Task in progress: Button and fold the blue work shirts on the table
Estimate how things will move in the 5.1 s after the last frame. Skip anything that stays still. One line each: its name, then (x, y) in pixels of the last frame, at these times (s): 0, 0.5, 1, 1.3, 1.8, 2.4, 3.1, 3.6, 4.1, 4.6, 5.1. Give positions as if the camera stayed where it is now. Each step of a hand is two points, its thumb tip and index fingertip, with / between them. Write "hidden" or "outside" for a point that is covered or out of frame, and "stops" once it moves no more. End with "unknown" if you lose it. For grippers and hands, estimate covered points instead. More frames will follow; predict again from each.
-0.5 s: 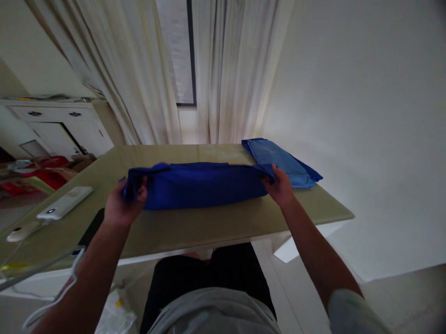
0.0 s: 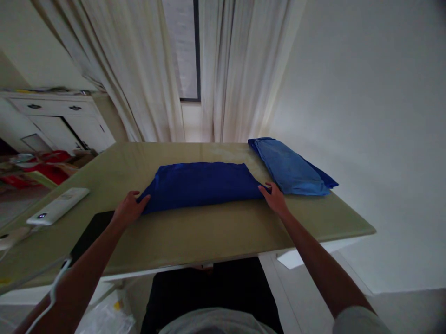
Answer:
royal blue work shirt: (202, 186) (210, 223) (212, 227) (216, 223) (212, 223) (212, 223) (211, 223) (216, 250) (216, 258) (277, 236) (295, 147)
right hand: (260, 186)/(264, 183) (285, 223)/(284, 215) (266, 193)/(267, 183) (257, 189)/(258, 178) (232, 197)/(231, 184) (262, 218)/(269, 205) (254, 194)/(258, 186) (268, 220)/(271, 202) (248, 221)/(243, 208) (317, 208)/(313, 203) (251, 160)/(249, 152)

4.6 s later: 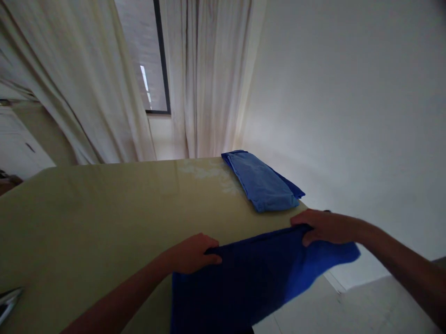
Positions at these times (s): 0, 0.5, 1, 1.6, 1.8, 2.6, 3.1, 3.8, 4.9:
royal blue work shirt: (254, 276) (263, 166) (265, 177) (268, 175) (269, 173) (267, 178) (267, 178) (267, 178) (264, 175)
left hand: (223, 259)/(211, 263) (246, 206)/(245, 211) (220, 224)/(213, 235) (218, 228)/(207, 243) (218, 230)/(207, 246) (221, 227)/(210, 237) (225, 235)/(214, 242) stops
right hand: (290, 229)/(286, 222) (224, 178)/(221, 169) (211, 203)/(210, 196) (238, 158)/(246, 154) (239, 143)/(243, 142) (204, 219)/(200, 211) (205, 217)/(202, 211) (259, 183)/(266, 180) (258, 181)/(261, 183)

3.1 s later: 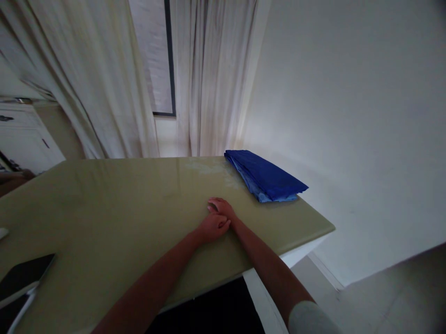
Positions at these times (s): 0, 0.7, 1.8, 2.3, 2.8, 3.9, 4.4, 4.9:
royal blue work shirt: (268, 175) (268, 175) (264, 171) (264, 170) (264, 169) (194, 142) (217, 165) (143, 182)
left hand: (229, 222)/(218, 227) (229, 218)/(219, 225) (230, 220)/(221, 227) (230, 221)/(221, 227) (230, 221)/(221, 227) (202, 194)/(189, 190) (203, 157)/(201, 153) (148, 166)/(139, 161)
right hand: (209, 208)/(207, 202) (260, 178)/(266, 176) (258, 177)/(261, 179) unknown

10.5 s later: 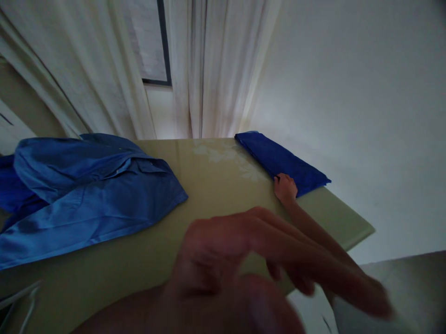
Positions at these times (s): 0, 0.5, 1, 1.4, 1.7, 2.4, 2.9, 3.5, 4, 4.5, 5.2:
royal blue work shirt: (282, 162) (282, 162) (285, 162) (277, 161) (280, 158) (159, 159) (119, 180) (113, 177) (161, 197) stops
light blue work shirt with reflective patch: hidden hidden hidden hidden hidden (280, 156) (280, 156) (285, 156) (267, 153) (111, 120) (122, 169)
right hand: (277, 177)/(277, 176) (284, 177)/(281, 177) (279, 175)/(277, 175) (292, 148)/(290, 146) (291, 129)/(290, 128) unknown

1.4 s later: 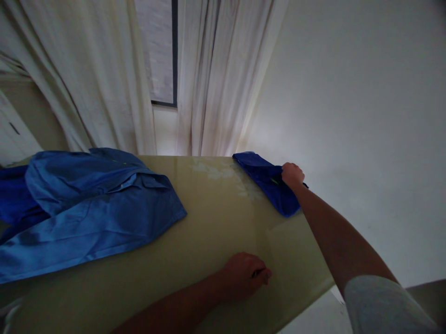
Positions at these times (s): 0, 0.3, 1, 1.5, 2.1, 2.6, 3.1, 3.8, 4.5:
royal blue work shirt: (272, 182) (275, 179) (164, 176) (124, 194) (120, 192) (161, 213) stops
light blue work shirt with reflective patch: hidden hidden (275, 178) (275, 178) (279, 178) (263, 175) (131, 142) (129, 185) (129, 185)
left hand: (269, 274)/(266, 287) (269, 272)/(265, 285) (183, 179)/(175, 167) (183, 189)/(178, 173) (193, 188)/(194, 180) (216, 210)/(219, 207) (213, 208)/(217, 202) (214, 210)/(217, 210) (215, 212)/(218, 211)
right hand: (286, 170)/(283, 168) (284, 154)/(283, 152) unknown

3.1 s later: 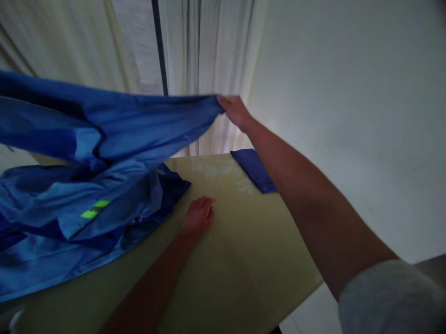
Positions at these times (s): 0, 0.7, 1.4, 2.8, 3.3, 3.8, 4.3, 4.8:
light blue work shirt with reflective patch: (111, 148) (118, 192) stops
navy work shirt with reflective stripes: (254, 170) (264, 169) (264, 171) (260, 171) (263, 120) (243, 164) (223, 206) (227, 218)
left hand: (210, 206)/(214, 201) (212, 209)/(215, 208) (213, 210)/(216, 209) (213, 210)/(215, 210) (216, 211)/(213, 204) unknown
right hand: (215, 65)/(215, 87) (265, 179)/(262, 183) (262, 185)/(260, 185) (269, 178)/(267, 178) (306, 56)/(292, 63) unknown

